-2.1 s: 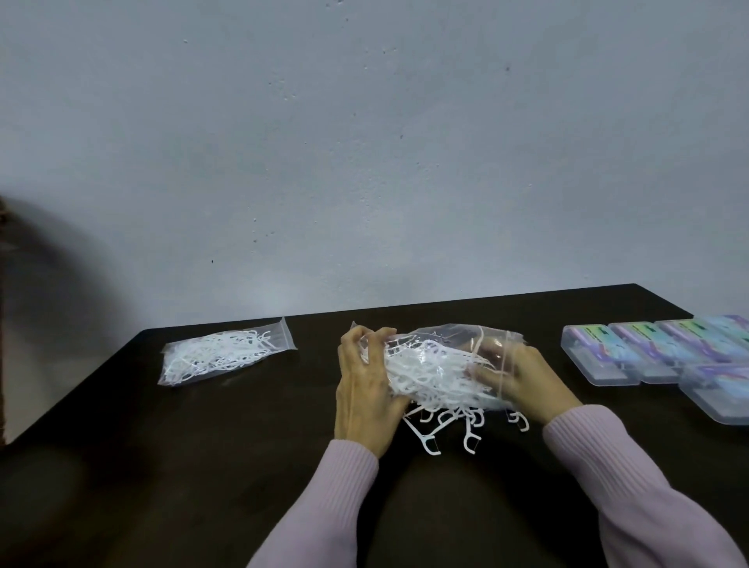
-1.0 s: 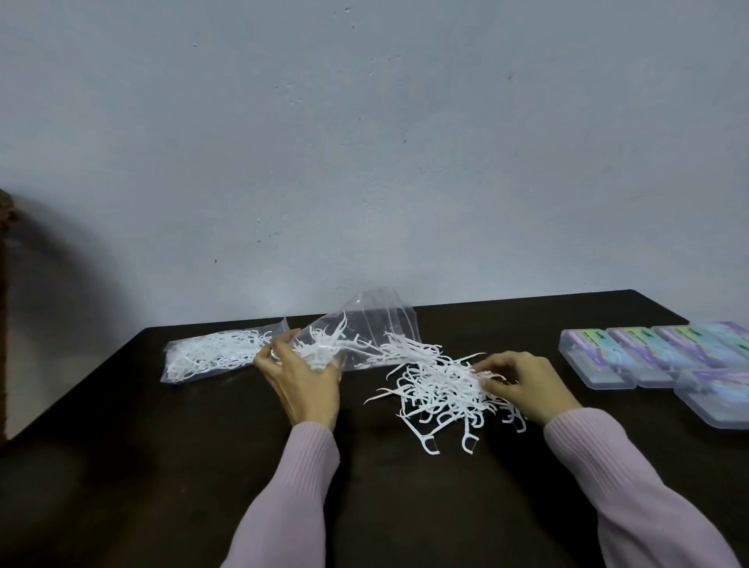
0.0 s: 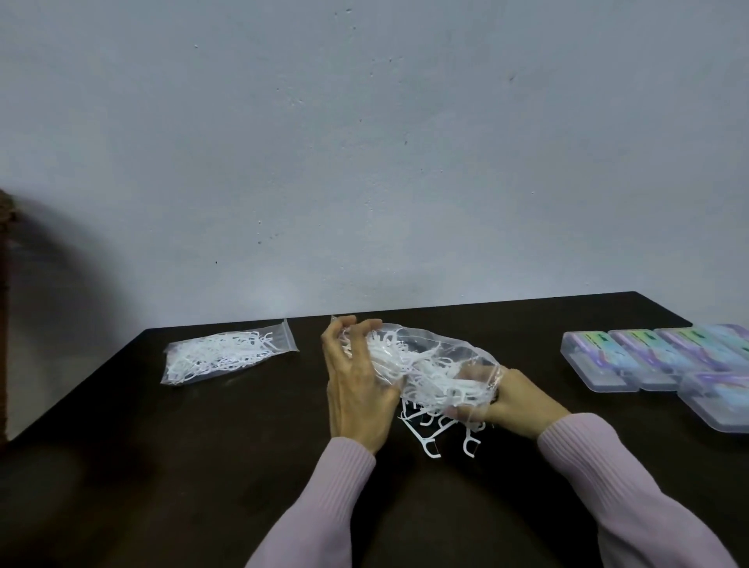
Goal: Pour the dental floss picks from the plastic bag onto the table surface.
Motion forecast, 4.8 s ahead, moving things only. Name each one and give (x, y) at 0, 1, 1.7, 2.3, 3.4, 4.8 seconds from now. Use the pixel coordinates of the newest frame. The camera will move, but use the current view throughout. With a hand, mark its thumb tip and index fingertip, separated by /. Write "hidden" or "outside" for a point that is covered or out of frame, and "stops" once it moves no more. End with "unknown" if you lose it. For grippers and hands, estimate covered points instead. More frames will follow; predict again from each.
clear plastic zip bag: (421, 361) (367, 334) (401, 325) (437, 350) (441, 372) (423, 356)
pile of white floss picks: (442, 396) (446, 394) (454, 408) stops
left hand: (408, 372)/(379, 320) (346, 352)/(305, 323) (397, 345)/(337, 328) (374, 384)/(382, 313) (426, 398)/(408, 344) (402, 386)/(380, 353)
right hand: (442, 411)/(444, 387) (476, 398)/(459, 364) (487, 345)/(480, 348) (455, 374)/(462, 328) (457, 412)/(436, 351) (461, 370)/(457, 351)

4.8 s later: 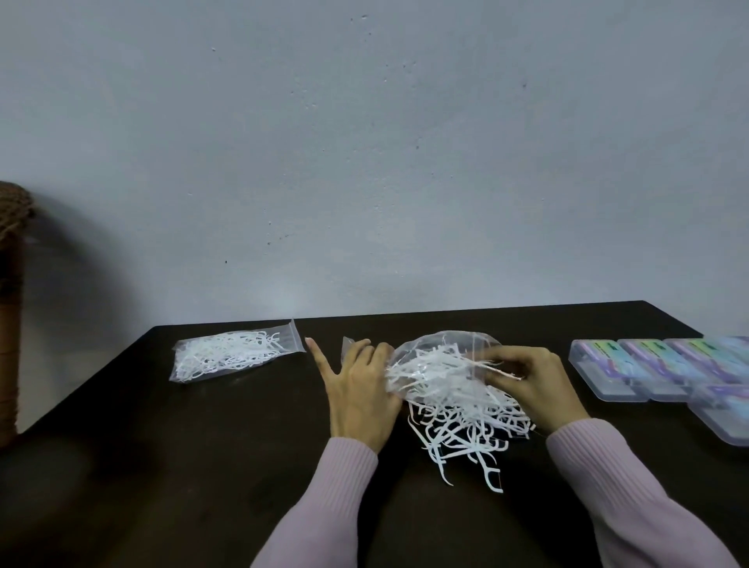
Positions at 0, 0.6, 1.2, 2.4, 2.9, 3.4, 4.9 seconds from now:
clear plastic zip bag: (431, 361) (382, 336) (391, 331) (433, 359) (397, 343) (414, 346) (439, 348)
left hand: (409, 390)/(388, 357) (355, 356)/(335, 337) (363, 352)/(342, 339) (408, 372)/(388, 350) (373, 365)/(350, 346) (413, 361)/(370, 336) (370, 373)/(353, 300)
right hand: (470, 376)/(466, 356) (496, 362)/(495, 351) (483, 372)/(470, 362) (459, 397)/(460, 392) (490, 373)/(487, 368) (486, 366)/(480, 361) (461, 383)/(459, 323)

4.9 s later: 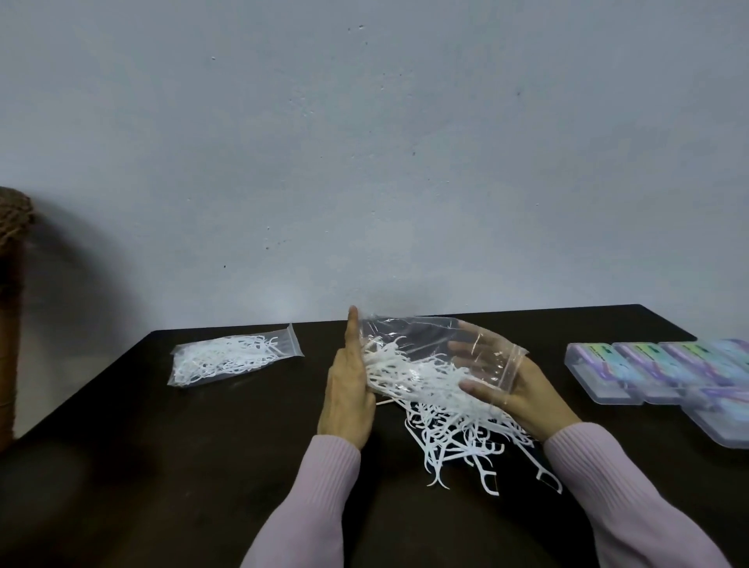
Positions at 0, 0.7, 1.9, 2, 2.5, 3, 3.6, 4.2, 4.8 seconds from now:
clear plastic zip bag: (435, 351) (451, 366) (418, 349) (407, 349) (366, 333) (358, 323) (407, 343) (415, 345) (376, 328)
left hand: (368, 377)/(350, 304) (414, 395)/(393, 309) (361, 385)/(342, 304) (360, 382)/(332, 304) (353, 368)/(294, 313) (354, 351)/(283, 315) (405, 356)/(328, 303) (408, 353)/(340, 298) (363, 347)/(298, 300)
right hand: (457, 386)/(455, 326) (444, 404)/(438, 381) (464, 376)/(467, 381) (468, 372)/(466, 367) (485, 368)/(481, 355) (469, 390)/(462, 368) (470, 367)/(460, 348) (454, 389)/(447, 386) (456, 393)/(449, 390)

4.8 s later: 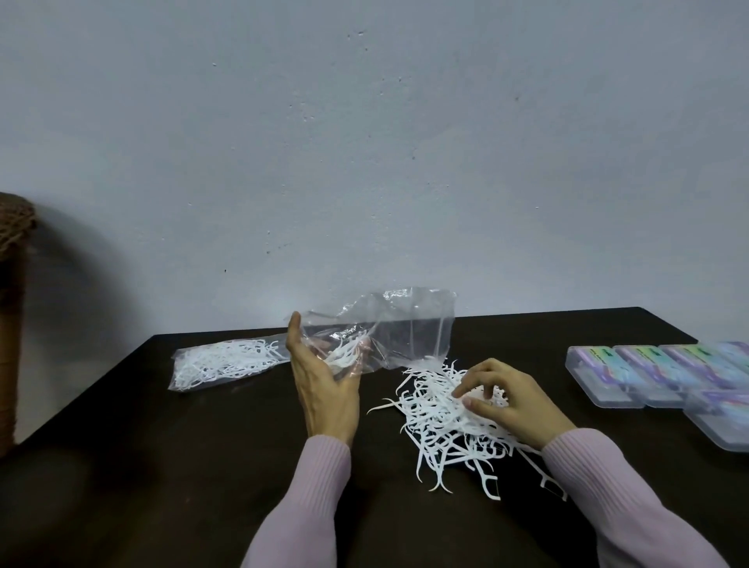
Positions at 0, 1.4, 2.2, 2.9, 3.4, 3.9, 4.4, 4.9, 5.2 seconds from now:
clear plastic zip bag: (377, 331) (434, 359) (433, 353) (429, 348) (381, 344) (383, 331) (422, 325) (427, 335) (431, 361)
left hand: (364, 351)/(299, 304) (358, 369)/(358, 354) (357, 346)/(354, 331) (376, 344)/(389, 327) (331, 334)/(341, 312) (336, 338)/(345, 318) (347, 340)/(351, 331) (348, 342)/(358, 349) (363, 387)/(363, 353)
right hand: (456, 396)/(450, 393) (445, 401)/(453, 336) (442, 409)/(453, 336) (445, 406)/(443, 371) (451, 398)/(451, 390) (438, 399)/(444, 367) (481, 359)/(473, 367) (493, 348)/(481, 344) (490, 362)/(489, 340)

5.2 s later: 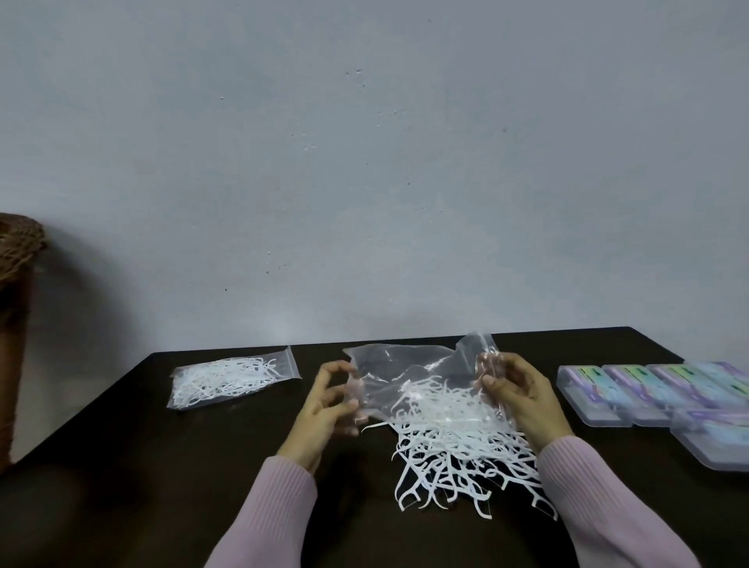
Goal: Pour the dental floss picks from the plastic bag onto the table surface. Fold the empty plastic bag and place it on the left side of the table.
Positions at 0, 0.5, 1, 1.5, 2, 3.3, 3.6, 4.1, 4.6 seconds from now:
clear plastic zip bag: (424, 381) (367, 420) (230, 445) (146, 496) (143, 490) stops
pile of white floss picks: (454, 443) (454, 443) (454, 443) (454, 443) (454, 443) (455, 442) (457, 441) (434, 433) (400, 424)
clear hinged floss box: (594, 395) (594, 395) (594, 395) (594, 395) (594, 395) (594, 395) (590, 387) (534, 387) (509, 387)
left hand: (359, 406)/(358, 373) (307, 481)/(325, 389) (101, 547)/(151, 409) (59, 510)/(55, 469) (143, 486)/(145, 447) (560, 440)/(527, 393) (590, 456)/(558, 413) (524, 433)/(527, 418) (478, 398)/(476, 379)
right hand: (482, 381)/(480, 360) (443, 399)/(428, 364) (303, 433)/(307, 366) (206, 483)/(224, 412) (161, 494)/(190, 442) (541, 400)/(529, 369) (562, 409)/(561, 359) (526, 404)/(519, 366) (494, 406)/(514, 361)

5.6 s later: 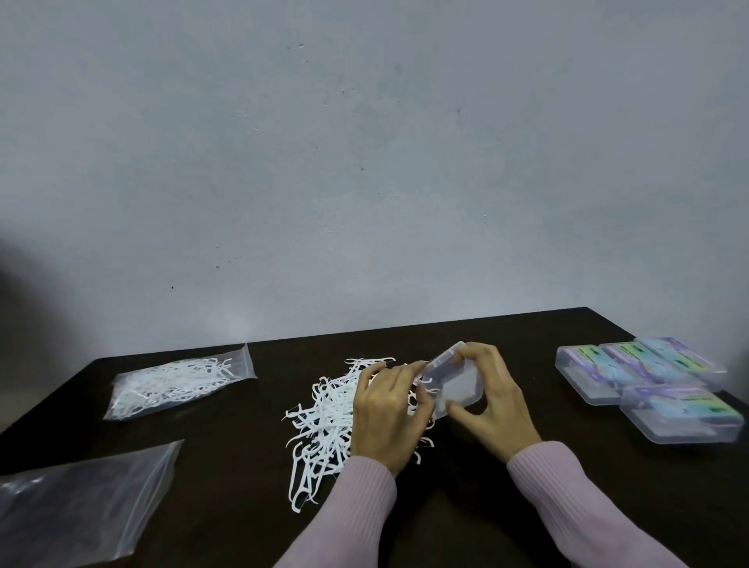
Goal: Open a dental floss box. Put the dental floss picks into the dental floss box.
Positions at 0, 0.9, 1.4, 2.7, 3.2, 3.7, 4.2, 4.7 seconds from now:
clear hinged floss box: (451, 381) (480, 386) stops
small bunch of white floss picks: hidden hidden hidden (332, 427) (329, 400) (342, 361) (433, 340) (461, 380)
small bunch of white floss picks: hidden hidden hidden (367, 422) (386, 381) (426, 348) (475, 374) (488, 386)
left hand: (424, 384)/(426, 367) (395, 384)/(403, 355) (308, 400)/(322, 376) (342, 429)/(343, 411) (331, 401)/(329, 392) (346, 380)/(341, 370) (434, 358)/(430, 349) (462, 382)/(471, 365)
right hand: (432, 402)/(448, 364) (482, 388)/(500, 368) (414, 407)/(415, 396) (376, 451)/(367, 428) (378, 393)/(377, 390) (426, 359)/(430, 355) (483, 379)/(480, 355) (500, 379)/(489, 370)

